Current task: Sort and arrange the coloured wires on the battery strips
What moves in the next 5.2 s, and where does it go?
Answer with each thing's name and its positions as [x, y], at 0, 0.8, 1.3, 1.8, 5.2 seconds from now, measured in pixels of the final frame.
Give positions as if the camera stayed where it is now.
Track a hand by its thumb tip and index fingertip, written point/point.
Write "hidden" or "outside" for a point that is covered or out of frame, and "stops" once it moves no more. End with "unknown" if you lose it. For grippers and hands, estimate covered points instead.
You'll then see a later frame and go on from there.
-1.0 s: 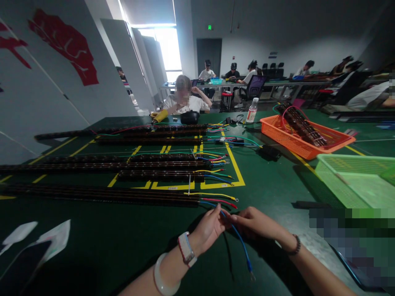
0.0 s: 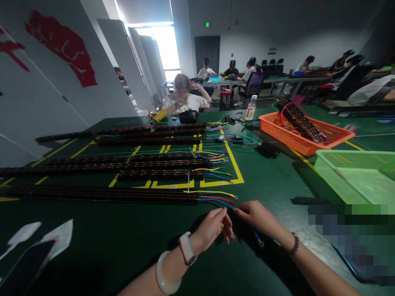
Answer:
long dark battery strip bundle with yellow, red and blue wires: [115, 195] [109, 198] [109, 198] [111, 200] [121, 173]
dark battery strip bundle with long green wire and white tie: [127, 172] [127, 172] [127, 172] [127, 172] [118, 151]
left hand: [227, 208]/[230, 221] [231, 211]/[231, 227] [201, 218]/[205, 218] [118, 194]/[106, 198] [80, 156]/[106, 147]
right hand: [234, 210]/[242, 221] [245, 192]/[252, 203] [239, 187]/[242, 197] [222, 198]/[220, 191] [175, 170]/[186, 167]

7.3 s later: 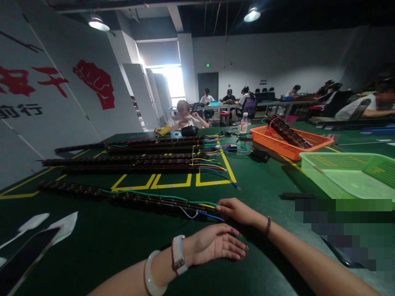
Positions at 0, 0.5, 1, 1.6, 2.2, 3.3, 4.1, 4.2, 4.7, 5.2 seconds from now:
dark battery strip bundle with long green wire and white tie: [128, 197] [127, 200] [123, 203] [122, 206] [122, 207] [121, 209] [120, 210] [120, 210] [121, 209] [122, 204]
left hand: [232, 227]/[242, 237] [232, 232]/[240, 237] [232, 232]/[242, 239] [233, 231]/[243, 240] [234, 233]/[244, 241] [218, 209]/[233, 217] [215, 208]/[226, 216] [215, 208]/[226, 216] [217, 208]/[227, 216] [218, 211]/[227, 210]
right hand: [216, 208]/[220, 216] [217, 210]/[220, 218] [217, 211]/[221, 218] [216, 211]/[221, 217] [216, 211]/[222, 217] [216, 218]/[220, 220] [215, 220]/[221, 220] [215, 220]/[221, 220] [220, 220]/[220, 217] [220, 210]/[222, 213]

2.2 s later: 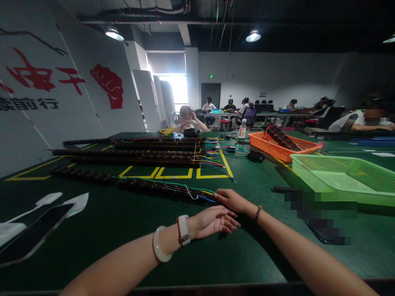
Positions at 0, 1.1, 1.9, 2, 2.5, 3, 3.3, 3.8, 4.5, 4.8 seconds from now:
left hand: [229, 211]/[237, 217] [216, 192]/[229, 202] [213, 192]/[223, 199] [213, 192]/[223, 198] [215, 192]/[223, 199] [216, 195]/[224, 197] [216, 194]/[224, 198] [215, 194]/[224, 200] [215, 191]/[225, 197] [215, 192]/[226, 197]
right hand: [214, 195]/[219, 202] [214, 202]/[217, 204] [213, 202]/[218, 204] [213, 202]/[218, 204] [217, 202]/[217, 202] [218, 195]/[219, 199] [220, 191]/[217, 189] [220, 188]/[222, 188] [220, 185]/[218, 184] [225, 198]/[229, 200]

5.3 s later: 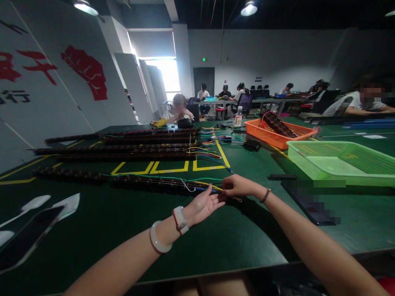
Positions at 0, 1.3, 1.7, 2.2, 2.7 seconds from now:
right hand: [224, 193]/[225, 193] [219, 183]/[221, 187] [221, 181]/[224, 182] [225, 191]/[233, 194] [224, 189]/[237, 196]

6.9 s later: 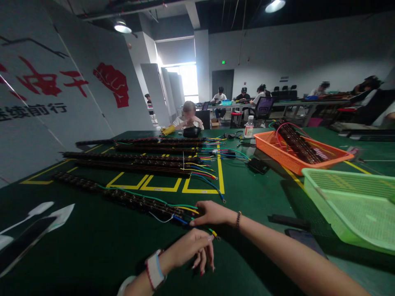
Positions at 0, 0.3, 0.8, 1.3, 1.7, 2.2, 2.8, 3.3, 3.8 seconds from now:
dark battery strip bundle with long green wire and white tie: [125, 198] [124, 193] [123, 195] [117, 196] [110, 195] [106, 198] [108, 197] [106, 195] [107, 193]
left hand: [215, 235]/[211, 258] [216, 239]/[210, 262] [216, 232]/[213, 259] [208, 226]/[212, 245] [211, 229]/[214, 248] [210, 232]/[214, 251] [210, 237]/[210, 258] [209, 229]/[215, 247] [199, 219]/[203, 218]
right hand: [191, 227]/[196, 216] [191, 228]/[196, 221] [190, 224]/[202, 224] [190, 222]/[202, 224] [188, 223]/[202, 223] [188, 225]/[202, 223] [188, 224]/[201, 224] [187, 220]/[200, 221] [191, 211]/[196, 214]

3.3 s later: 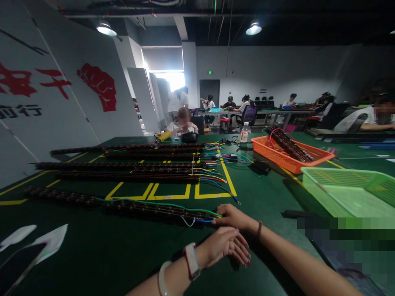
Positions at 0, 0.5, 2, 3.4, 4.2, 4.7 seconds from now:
left hand: [239, 230]/[248, 247] [225, 222]/[229, 220] [213, 208]/[217, 211] stops
right hand: [212, 224]/[223, 224] [212, 216]/[217, 218] [224, 218]/[223, 218] [221, 218]/[226, 221] [224, 206]/[232, 214] [223, 199]/[230, 206]

